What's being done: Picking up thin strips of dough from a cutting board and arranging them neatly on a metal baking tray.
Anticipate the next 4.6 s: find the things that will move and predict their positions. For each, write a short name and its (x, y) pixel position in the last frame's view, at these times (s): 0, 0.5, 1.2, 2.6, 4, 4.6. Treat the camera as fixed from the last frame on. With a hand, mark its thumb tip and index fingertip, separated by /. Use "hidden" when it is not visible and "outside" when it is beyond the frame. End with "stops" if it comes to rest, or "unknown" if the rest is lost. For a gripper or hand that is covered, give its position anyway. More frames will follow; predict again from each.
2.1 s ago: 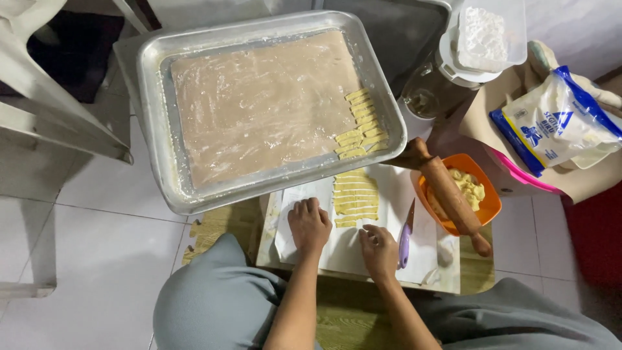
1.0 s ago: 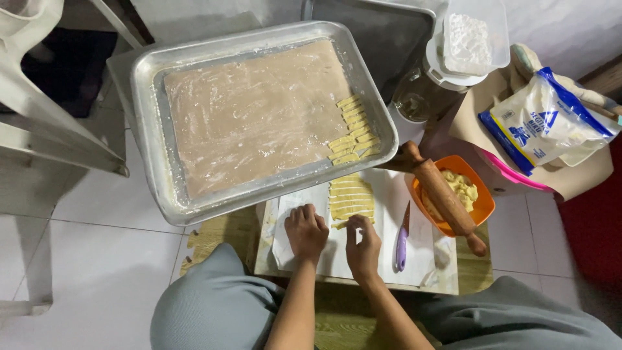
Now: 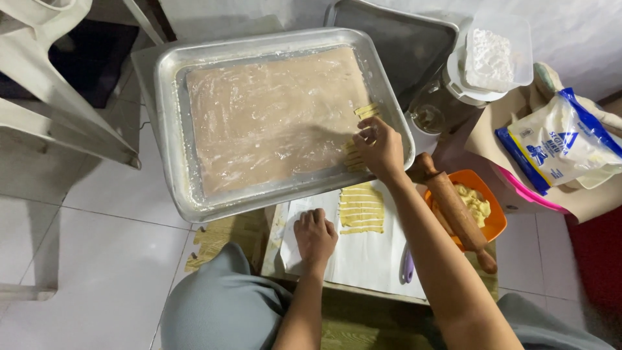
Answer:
thin yellow dough strip: (372, 229) (372, 229) (372, 229) (389, 212) (352, 129) (351, 136)
right hand: (356, 139)/(360, 129) (359, 139)/(359, 130) (400, 212)/(402, 205) (400, 212)/(401, 206) (355, 130)/(352, 123) (354, 135)/(354, 132)

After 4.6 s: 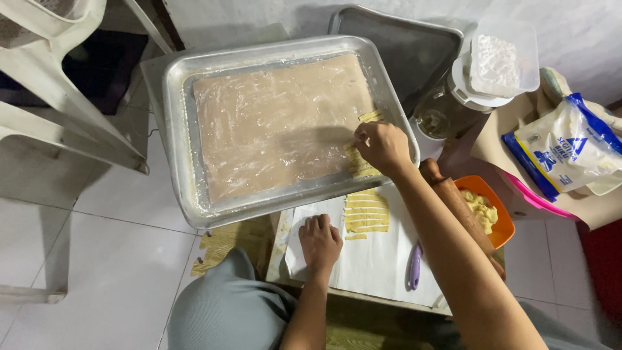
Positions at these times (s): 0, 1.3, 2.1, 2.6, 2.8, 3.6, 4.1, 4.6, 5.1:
thin yellow dough strip: (356, 237) (356, 237) (356, 237) (356, 235) (370, 226) (355, 132) (355, 132) (358, 132) (360, 129)
right hand: (360, 142)/(360, 138) (370, 131)/(358, 122) (366, 237)/(367, 237) (363, 237)/(362, 234) (375, 225)/(373, 222) (355, 132)/(355, 122) (356, 133)/(357, 123) (357, 134)/(355, 130) (368, 128)/(368, 121)

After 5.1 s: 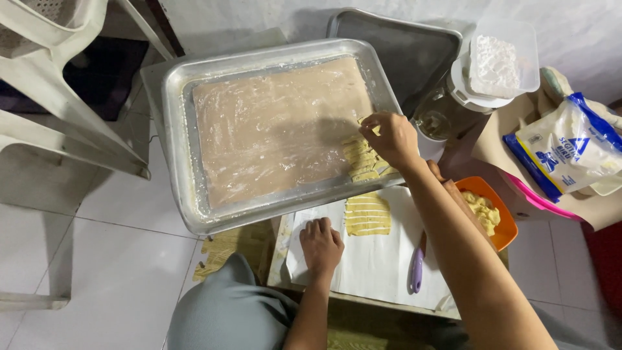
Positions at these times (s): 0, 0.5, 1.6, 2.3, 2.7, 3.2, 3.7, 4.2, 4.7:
thin yellow dough strip: (358, 133) (355, 134) (347, 140) stops
thin yellow dough strip: (379, 231) (379, 231) (379, 231) (380, 232) (398, 226) (371, 145) (351, 129) (352, 131) (358, 131)
right hand: (366, 132)/(366, 125) (368, 139)/(358, 137) (388, 236)/(390, 232) (388, 230)/(388, 229) (406, 224)/(407, 218) (360, 145)/(370, 131) (347, 133)/(348, 122) (351, 135)/(351, 126) (355, 134)/(356, 130)

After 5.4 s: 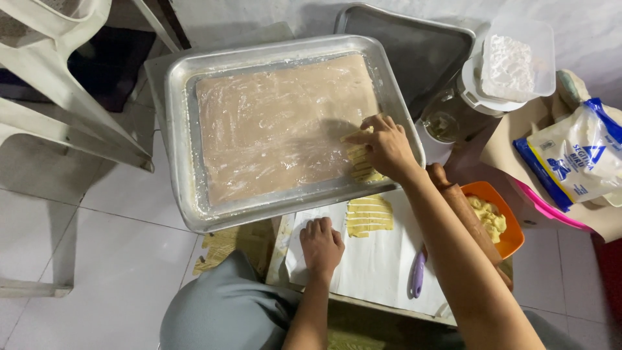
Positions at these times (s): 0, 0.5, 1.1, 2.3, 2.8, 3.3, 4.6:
right hand: (368, 146)/(349, 140) (374, 134)/(359, 130) (378, 139)/(363, 139) (365, 233)/(367, 233) (364, 234)/(362, 232) (363, 230)/(363, 221) (359, 243)/(387, 225)

